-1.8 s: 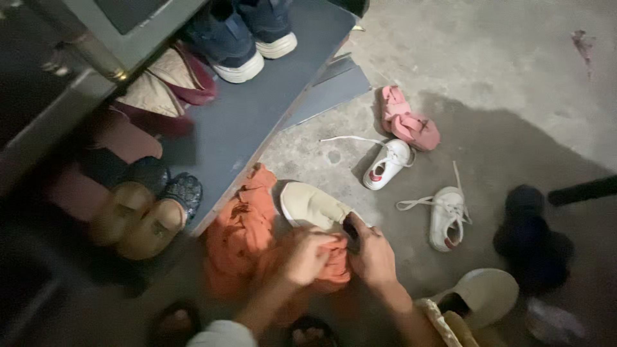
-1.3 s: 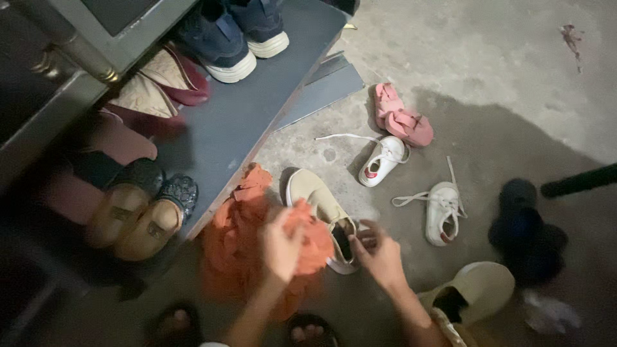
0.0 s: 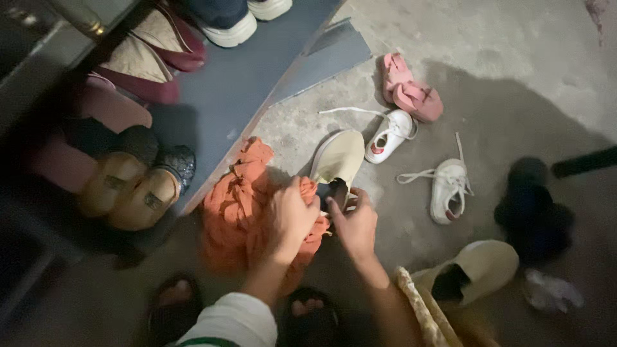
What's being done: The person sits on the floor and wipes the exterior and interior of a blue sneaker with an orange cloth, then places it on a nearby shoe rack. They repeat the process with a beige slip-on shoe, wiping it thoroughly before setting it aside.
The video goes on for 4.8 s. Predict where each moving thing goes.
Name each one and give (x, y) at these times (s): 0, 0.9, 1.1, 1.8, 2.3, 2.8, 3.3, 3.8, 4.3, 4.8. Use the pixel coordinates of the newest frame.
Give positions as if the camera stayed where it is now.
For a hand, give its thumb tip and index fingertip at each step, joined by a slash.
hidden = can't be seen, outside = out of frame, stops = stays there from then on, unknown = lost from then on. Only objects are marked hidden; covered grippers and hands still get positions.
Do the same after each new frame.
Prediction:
beige slip-on shoe: (335, 172) (319, 172) (325, 170) (337, 161) (344, 160) (344, 152) (373, 171) (378, 174) (360, 179) (383, 166)
orange cloth: (253, 217) (261, 218) (262, 218) (266, 210) (264, 208) (262, 199) (261, 216) (253, 219) stops
left hand: (314, 197)/(300, 184) (329, 211)/(327, 203) (328, 207)/(326, 197) (344, 195)/(341, 189) (374, 156)/(361, 157) (361, 155)/(352, 175) (386, 174)/(389, 159) (407, 193)/(406, 158) (404, 172)/(387, 147) (409, 231)/(374, 196)
right hand: (334, 201)/(350, 191) (330, 201)/(332, 177) (333, 204)/(338, 178) (347, 198)/(356, 171) (347, 201)/(345, 189) (344, 194)/(341, 175) (406, 138)/(384, 133) (411, 127)/(378, 121) (387, 136)/(357, 130) (403, 122)/(377, 116)

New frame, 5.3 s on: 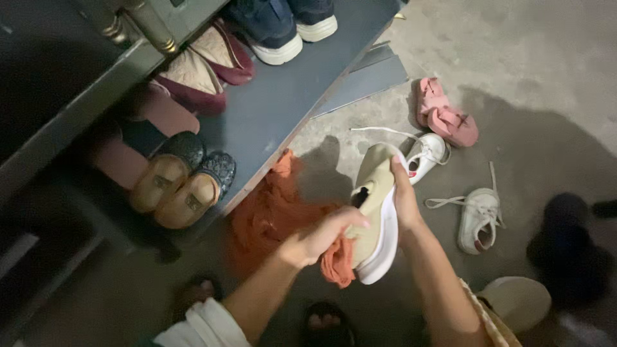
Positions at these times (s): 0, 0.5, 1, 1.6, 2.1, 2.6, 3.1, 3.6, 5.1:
beige slip-on shoe: (378, 210) (397, 204) (398, 189) (380, 186) (354, 187) (379, 192) (393, 199) (387, 190) (355, 208)
orange cloth: (287, 224) (299, 200) (306, 211) (286, 216) (287, 218) (279, 217) (282, 215) (302, 219) (288, 215)
left hand: (370, 220)/(374, 224) (282, 164)/(302, 162) (369, 200)/(367, 196) (330, 184)/(335, 182) (330, 184)/(349, 187) (310, 181)/(322, 182) (320, 181)/(324, 182) (314, 170)/(312, 195) (319, 181)/(316, 191)
right hand: (395, 159)/(369, 163) (425, 163)/(392, 165) (423, 153)/(395, 159) (405, 159)/(387, 178) (419, 175)/(365, 179) (427, 191)/(378, 182) (425, 195)/(374, 198) (403, 205)/(400, 204) (371, 202)/(363, 205)

